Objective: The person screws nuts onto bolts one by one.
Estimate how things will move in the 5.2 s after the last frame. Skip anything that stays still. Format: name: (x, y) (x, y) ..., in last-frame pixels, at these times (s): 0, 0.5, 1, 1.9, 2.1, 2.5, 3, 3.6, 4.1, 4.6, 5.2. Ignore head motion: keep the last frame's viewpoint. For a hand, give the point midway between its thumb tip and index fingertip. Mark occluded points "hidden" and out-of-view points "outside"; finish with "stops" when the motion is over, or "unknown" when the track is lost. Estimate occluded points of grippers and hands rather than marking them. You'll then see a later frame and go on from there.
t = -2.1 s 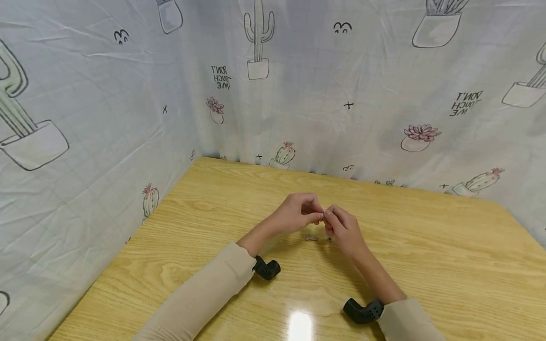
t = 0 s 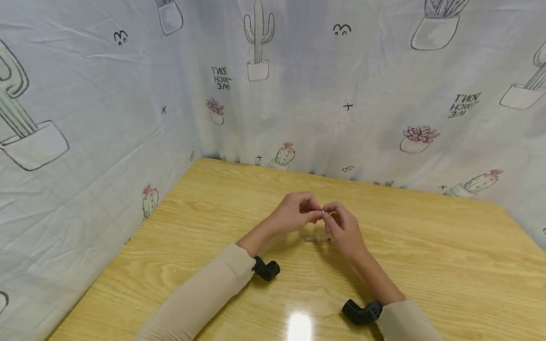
short metal bolt: (322, 212) (323, 212) (324, 212) (321, 214) (320, 213) (319, 213) (319, 219) (317, 222) stops
small silver nut: (322, 212) (324, 212) (325, 211) (321, 214) (319, 213) (318, 213) (318, 219) (316, 222) stops
left hand: (319, 216) (321, 217) (323, 216) (319, 217) (319, 216) (318, 217) (315, 223) (312, 224) (312, 226) (306, 244) (304, 243)
right hand: (320, 215) (324, 218) (326, 217) (324, 216) (323, 216) (321, 217) (319, 224) (318, 225) (324, 229) (327, 241) (326, 244)

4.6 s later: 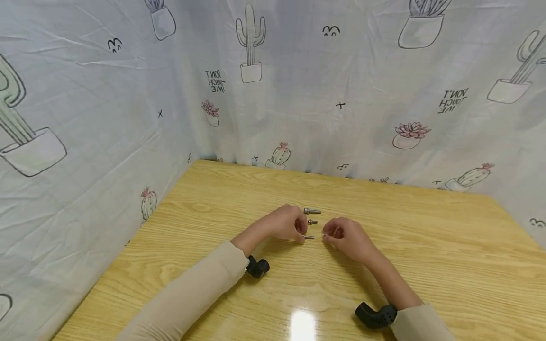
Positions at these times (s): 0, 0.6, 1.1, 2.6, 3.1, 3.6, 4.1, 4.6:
long thin metal bolt: (308, 238) (307, 239) (310, 224) (312, 210) (309, 215) (314, 215) stops
small metal hex nut: (324, 238) (323, 239) (324, 240) (318, 210) (354, 228) (395, 249) (395, 249) (379, 238)
left hand: (302, 241) (300, 240) (305, 228) (308, 214) (306, 216) (308, 218) stops
right hand: (322, 238) (321, 241) (322, 241) (316, 210) (338, 202) (389, 217) (394, 251) (377, 242)

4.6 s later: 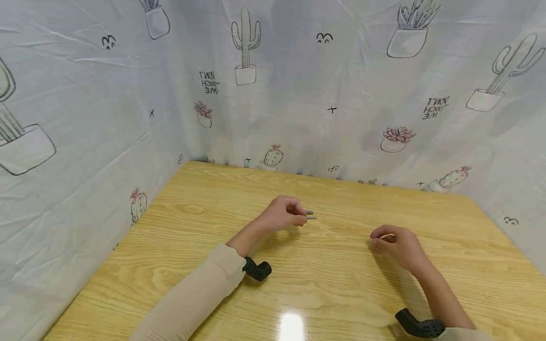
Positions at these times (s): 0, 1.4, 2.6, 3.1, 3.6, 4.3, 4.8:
small metal hex nut: (372, 238) (314, 218) (314, 216) (320, 218) (314, 213) (314, 214) (318, 220)
right hand: (370, 241) (313, 219) (314, 217) (319, 219) (314, 215) (314, 215) (317, 222)

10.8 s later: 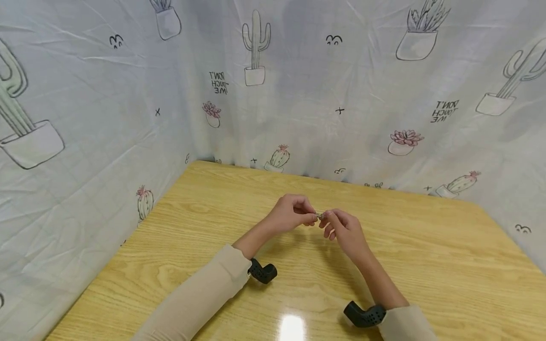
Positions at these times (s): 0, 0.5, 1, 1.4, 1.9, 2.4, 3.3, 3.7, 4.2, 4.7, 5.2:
right hand: (321, 217) (318, 216) (316, 219) (332, 221) (319, 215) (322, 217) (317, 218) (321, 224) (314, 217) (316, 219) (323, 225)

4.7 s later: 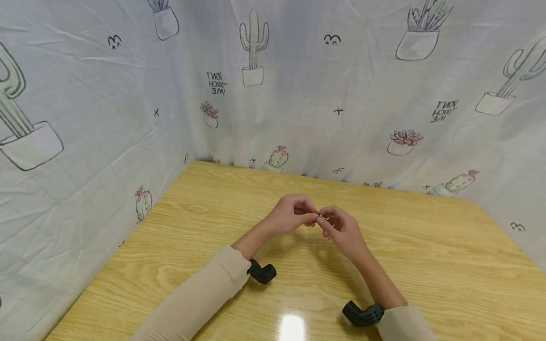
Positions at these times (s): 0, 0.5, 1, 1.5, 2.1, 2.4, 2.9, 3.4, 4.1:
long thin metal bolt: (322, 216) (322, 221) (322, 214) (322, 219) (321, 218) (322, 231) (326, 237) (330, 214) (327, 225)
small metal hex nut: (319, 216) (322, 221) (319, 214) (322, 219) (317, 218) (322, 230) (326, 236) (327, 214) (327, 224)
left hand: (316, 219) (318, 223) (315, 217) (318, 221) (314, 221) (318, 234) (321, 239) (324, 216) (324, 228)
right hand: (317, 219) (324, 226) (317, 215) (321, 219) (317, 220) (321, 234) (327, 239) (325, 217) (325, 225)

